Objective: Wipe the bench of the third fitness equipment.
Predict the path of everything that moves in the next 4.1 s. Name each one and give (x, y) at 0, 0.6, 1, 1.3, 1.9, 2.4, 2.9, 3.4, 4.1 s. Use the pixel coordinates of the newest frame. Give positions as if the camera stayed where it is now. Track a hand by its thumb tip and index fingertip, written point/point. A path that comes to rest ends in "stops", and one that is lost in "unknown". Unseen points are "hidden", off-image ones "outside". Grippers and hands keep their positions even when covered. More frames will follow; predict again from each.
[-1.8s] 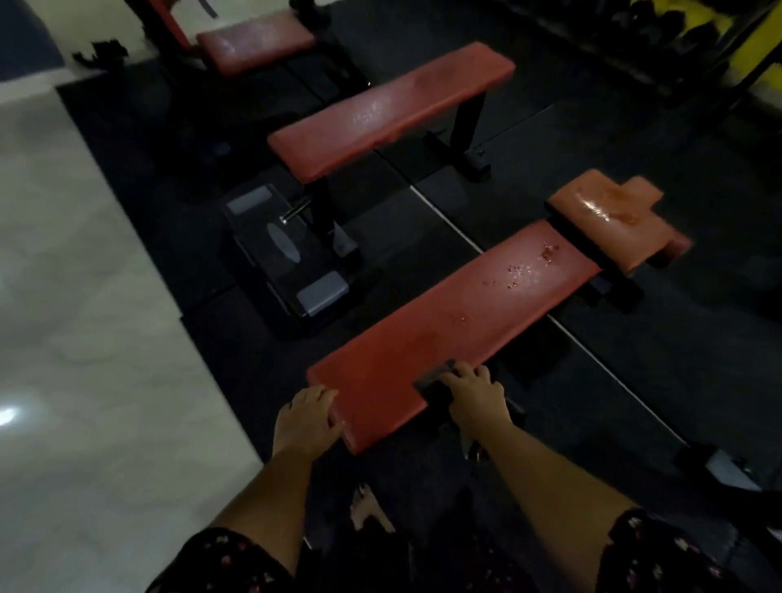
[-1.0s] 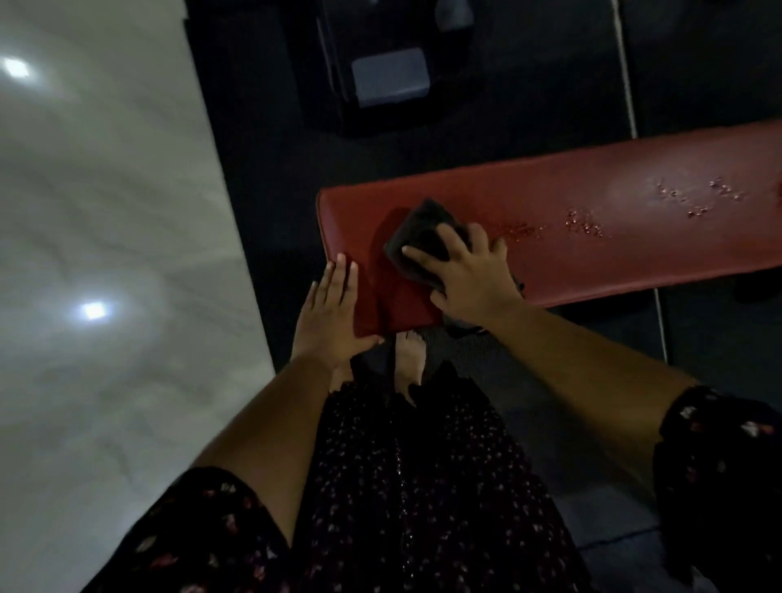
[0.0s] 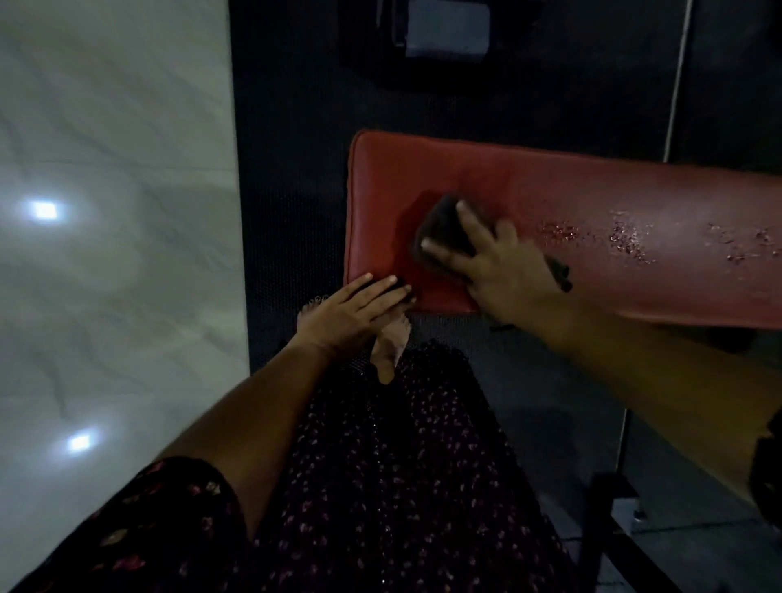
dark gray cleaning cloth: (455, 238) (419, 169) (401, 277) (435, 120) (466, 331) (474, 133) (484, 340) (515, 171) (521, 338)
left hand: (377, 326)/(408, 293) (387, 311)/(337, 252) (353, 318)/(337, 248) (379, 309)/(341, 217) (402, 232)/(404, 178) (405, 228)/(408, 181) (445, 207)/(464, 168) (445, 216)/(463, 165) (484, 209)/(508, 160)
right hand: (470, 280)/(425, 239) (426, 196)/(377, 153) (410, 312)/(359, 319) (434, 137)/(399, 93) (458, 370)/(451, 314) (475, 139)/(466, 94) (469, 361)/(480, 313) (515, 165)/(513, 124) (496, 360)/(518, 310)

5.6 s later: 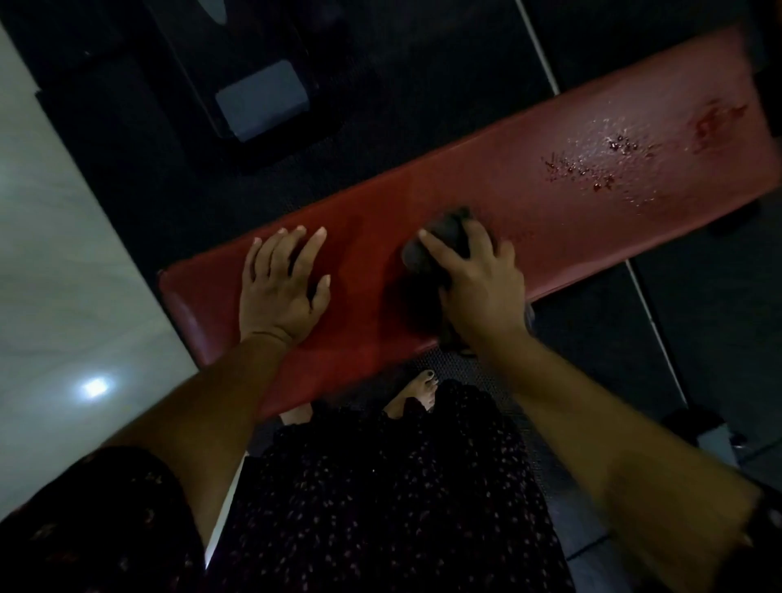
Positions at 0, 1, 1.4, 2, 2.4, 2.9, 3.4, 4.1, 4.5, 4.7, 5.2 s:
dark gray cleaning cloth: (447, 259) (514, 280) (474, 151) (596, 295) (497, 139) (580, 223) (621, 239) (612, 122) (666, 245) (662, 226) (639, 104)
left hand: (322, 272)/(311, 228) (401, 219)/(403, 179) (399, 222)/(401, 182) (402, 219)/(402, 180) (401, 221)/(400, 182) (402, 221)/(399, 184) (557, 156)/(548, 108) (540, 162)/(521, 105) (544, 160)/(529, 105) (542, 162)/(530, 106) (550, 161)/(525, 99)
right hand: (446, 282)/(428, 232) (507, 304)/(503, 255) (472, 148)/(463, 105) (571, 326)/(586, 268) (492, 133)/(485, 95) (567, 249)/(584, 194) (614, 238)/(636, 192) (585, 157)/(595, 104) (641, 281)/(663, 219) (644, 248)/(662, 197) (614, 129)/(632, 82)

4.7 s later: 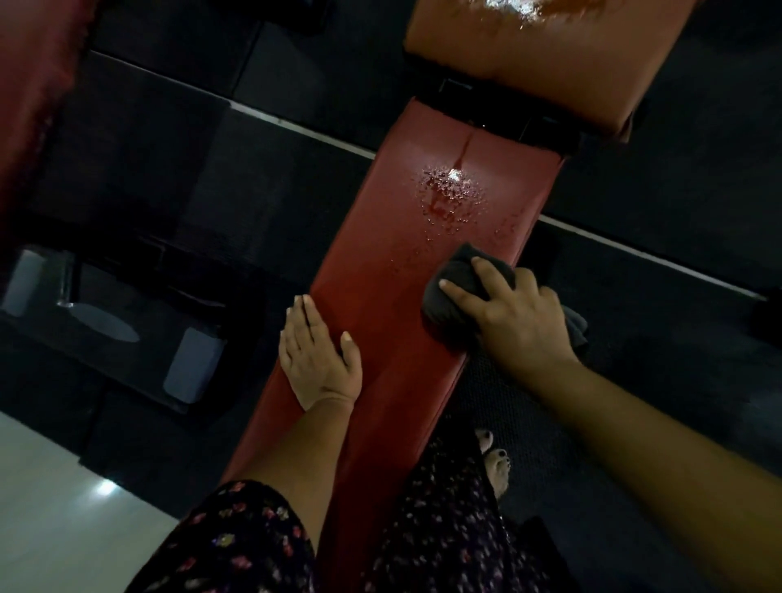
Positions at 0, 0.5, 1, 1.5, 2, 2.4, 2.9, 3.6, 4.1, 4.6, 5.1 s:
dark gray cleaning cloth: (477, 300) (360, 254) (440, 271) (511, 214) (462, 247) (379, 195) (359, 226) (529, 241) (397, 138) (559, 183) (418, 109)
left hand: (342, 333)/(302, 301) (344, 331)/(292, 303) (356, 274)/(326, 239) (365, 273)/(331, 237) (366, 276)/(331, 239) (392, 325)/(403, 289) (392, 331)/(402, 294) (386, 238)/(392, 211) (385, 239)/(396, 219) (428, 186)/(424, 150) (429, 188)/(413, 161)
right hand: (480, 325)/(454, 281) (358, 286)/(337, 252) (466, 314)/(443, 272) (501, 248)/(512, 184) (466, 284)/(445, 226) (384, 209)/(354, 172) (368, 238)/(333, 207) (528, 261)/(521, 205) (402, 142)/(390, 106) (560, 188)/(560, 140) (430, 106)/(417, 75)

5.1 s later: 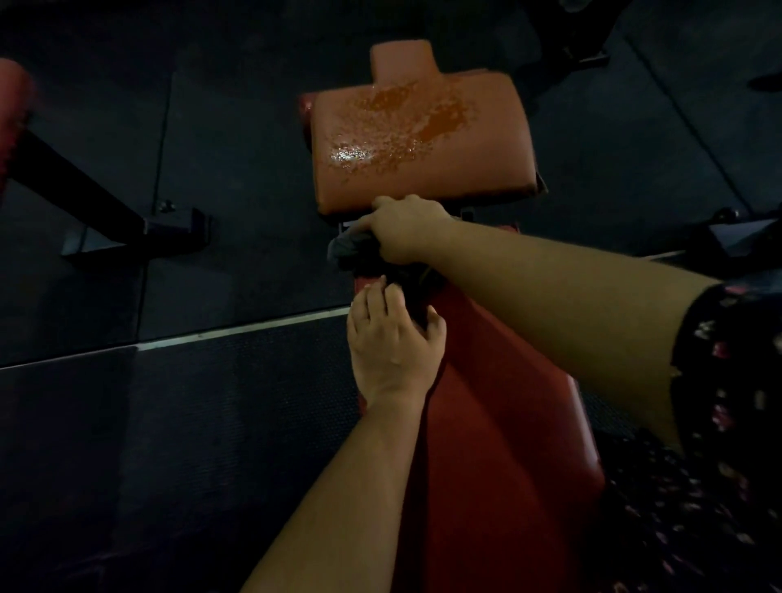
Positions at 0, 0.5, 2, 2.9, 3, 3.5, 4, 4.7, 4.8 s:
dark gray cleaning cloth: (369, 251) (525, 245) (368, 250) (544, 245) (569, 303) (568, 336) (581, 377) (629, 499) (610, 407)
left hand: (428, 310)/(392, 296) (425, 312)/(402, 290) (458, 302)/(424, 281) (447, 299)/(421, 268) (445, 299)/(418, 269) (444, 303)/(418, 275) (560, 451)/(541, 406) outside outside
right hand: (381, 242)/(352, 225) (533, 248)/(510, 213) (372, 254)/(355, 229) (531, 258)/(536, 246) (548, 299)/(548, 282) (555, 317)/(549, 294) (575, 378)/(570, 338) (625, 478)/(612, 418) (605, 405)/(601, 364)

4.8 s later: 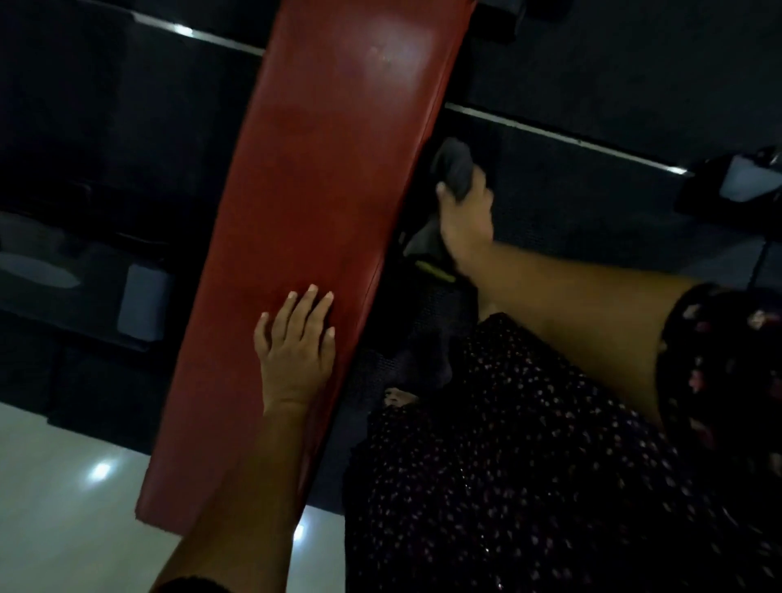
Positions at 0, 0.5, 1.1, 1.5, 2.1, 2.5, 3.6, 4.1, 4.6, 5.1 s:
dark gray cleaning cloth: (445, 196) (378, 344) (355, 435) (362, 403) (352, 446) (358, 460) (314, 504) (299, 505) (237, 516) (219, 581)
left hand: (325, 324)/(320, 293) (318, 359)/(308, 324) (300, 405)/(284, 373) (299, 407)/(284, 374) (290, 423)/(275, 391) (246, 472)/(210, 453) (244, 505)/(197, 486) (241, 501)/(195, 482) (273, 552)/(265, 562) (239, 521)/(278, 568)
right hand: (435, 185)/(464, 166) (366, 324)/(392, 305) (337, 422)/(354, 403) (342, 402)/(356, 389) (320, 436)/(349, 417) (385, 472)/(341, 491) (333, 546)/(306, 552) (338, 543)/(313, 562) (255, 508)/(234, 537) (222, 580)/(236, 591)

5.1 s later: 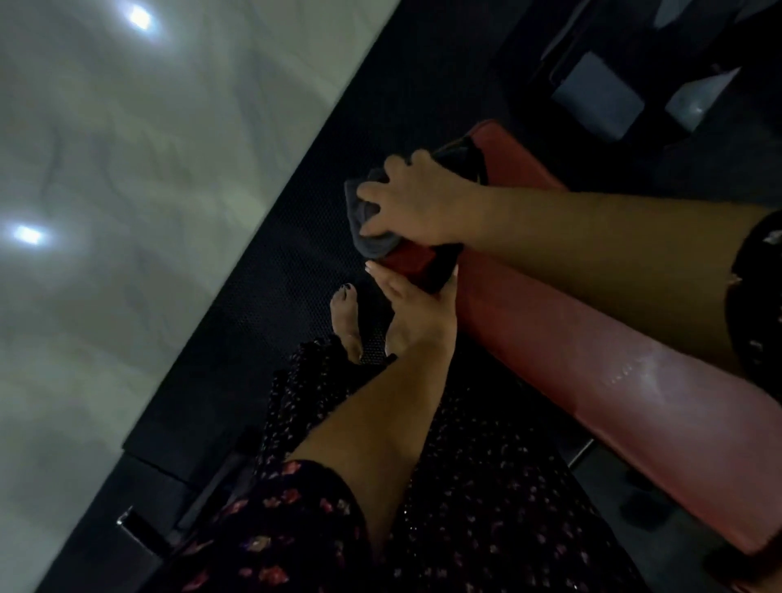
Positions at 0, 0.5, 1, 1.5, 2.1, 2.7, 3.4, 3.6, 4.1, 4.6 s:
dark gray cleaning cloth: (393, 205) (422, 168) (569, 194) (610, 223) (646, 267) (662, 278) (771, 370) (780, 369) outside outside
left hand: (460, 264)/(371, 260) (471, 294)/(401, 220) (466, 296)/(501, 183) (464, 297)/(495, 184) (461, 300)/(496, 188) (471, 293)/(493, 230) (653, 339)/(658, 283) (695, 362)/(711, 307) (744, 418)/(758, 374) (741, 419)/(774, 384)
right hand: (400, 217)/(369, 213) (425, 199)/(397, 186) (562, 185)/(559, 142) (603, 228)/(602, 184) (641, 267)/(652, 230) (651, 283)/(659, 242) (760, 364)/(773, 342) (762, 374)/(768, 342) outside outside

